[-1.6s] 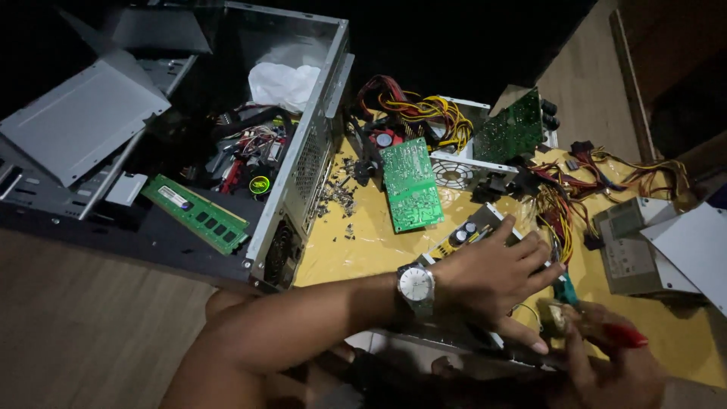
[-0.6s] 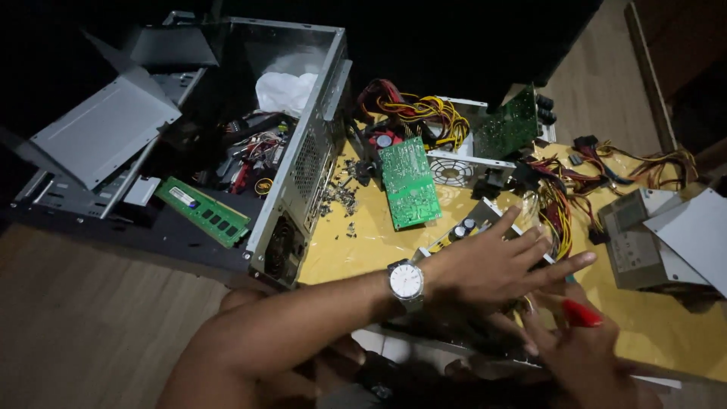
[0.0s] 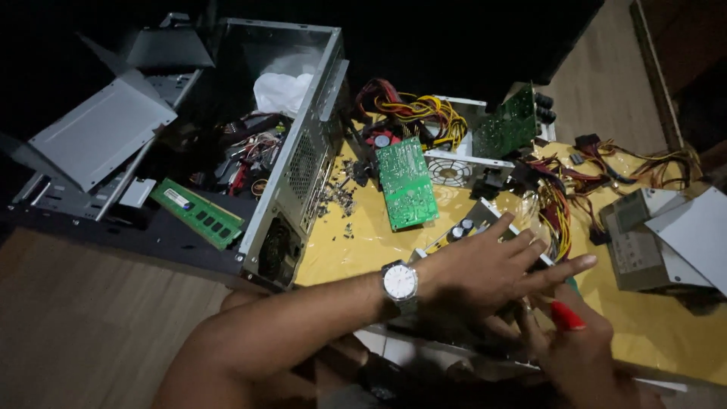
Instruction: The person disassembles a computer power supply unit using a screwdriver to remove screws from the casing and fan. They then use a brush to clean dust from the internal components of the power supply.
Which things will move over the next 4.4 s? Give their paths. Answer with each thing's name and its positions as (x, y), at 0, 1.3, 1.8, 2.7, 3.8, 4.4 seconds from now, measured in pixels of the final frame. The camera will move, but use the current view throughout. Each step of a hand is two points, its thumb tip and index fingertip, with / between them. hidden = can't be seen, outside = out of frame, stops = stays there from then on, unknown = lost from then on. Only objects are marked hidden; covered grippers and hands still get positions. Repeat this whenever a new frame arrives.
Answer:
paintbrush with red-tipped handle: (551, 309) (572, 321) (590, 326) (557, 297) (560, 323) (562, 324)
open power supply unit with yellow circuit board: (483, 270) (484, 273) (486, 274) (493, 262) (506, 270) (506, 271)
left hand: (526, 333)/(590, 260) (525, 360)/(591, 262) (537, 328)/(585, 249) (498, 351)/(496, 249) (514, 351)/(484, 265) (515, 347)/(482, 270)
right hand: (529, 309)/(536, 290) (529, 314)/(544, 296) (553, 316)/(556, 309) (534, 316)/(557, 292) (533, 297)/(536, 311) (577, 324)/(520, 339)

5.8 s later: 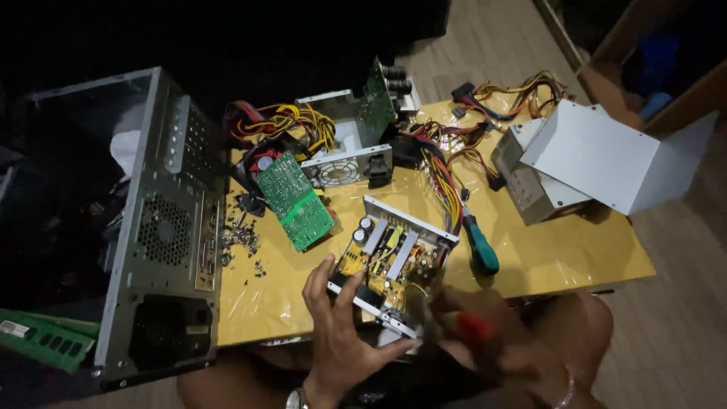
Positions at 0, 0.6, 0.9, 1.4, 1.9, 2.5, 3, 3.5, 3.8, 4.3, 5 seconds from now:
paintbrush with red-tipped handle: (450, 319) (469, 248) (438, 268) (411, 267) (441, 255) (460, 240) (464, 270) (430, 276) (371, 260) (397, 263) (372, 253)
open power supply unit with yellow circuit board: (393, 265) (403, 270) (385, 269) (375, 266) (368, 259) (392, 261) (398, 261) (393, 259) (379, 258) (387, 261) (375, 256)
left hand: (420, 336)/(364, 271) (407, 330)/(343, 277) (386, 329)/(342, 242) (332, 273)/(345, 242) (330, 264)/(338, 244) (344, 270)/(349, 284) (356, 278)/(360, 284) (352, 295)/(350, 286) (347, 296)/(352, 277) (347, 301)/(345, 290) (345, 301)/(343, 290)
right hand: (449, 322)/(446, 299) (451, 262)/(463, 255) (429, 280)/(427, 284) (391, 266)/(396, 272) (415, 257)/(424, 268) (439, 242)/(446, 255) (444, 267)/(456, 279) (417, 290)/(404, 267) (359, 270)/(364, 265) (382, 266)/(395, 272) (356, 257)/(374, 261)

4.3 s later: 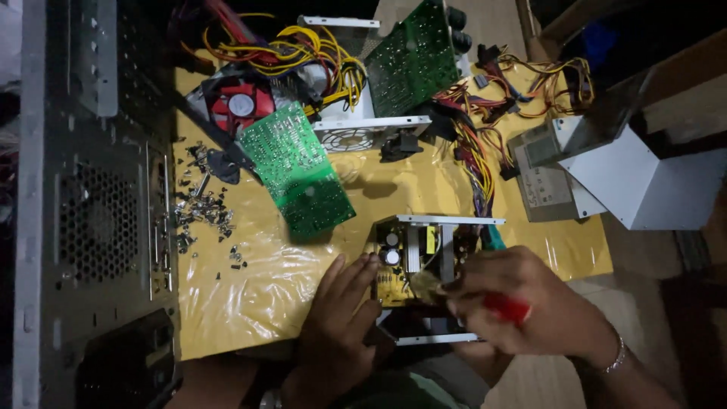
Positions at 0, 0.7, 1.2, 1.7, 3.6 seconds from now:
paintbrush with red-tipped handle: (468, 298) (438, 283) (481, 260) (460, 292) hidden
open power supply unit with yellow circuit board: (429, 277) (436, 283) (441, 282) (444, 271) (525, 300)
left hand: (378, 322)/(376, 308) (405, 344)/(382, 315) (412, 347)/(392, 305) (390, 332)/(397, 300) (490, 325)/(486, 290)
right hand: (452, 301)/(460, 304) (416, 286)/(438, 292) (448, 280)/(457, 284) (450, 295)/(465, 301) unknown

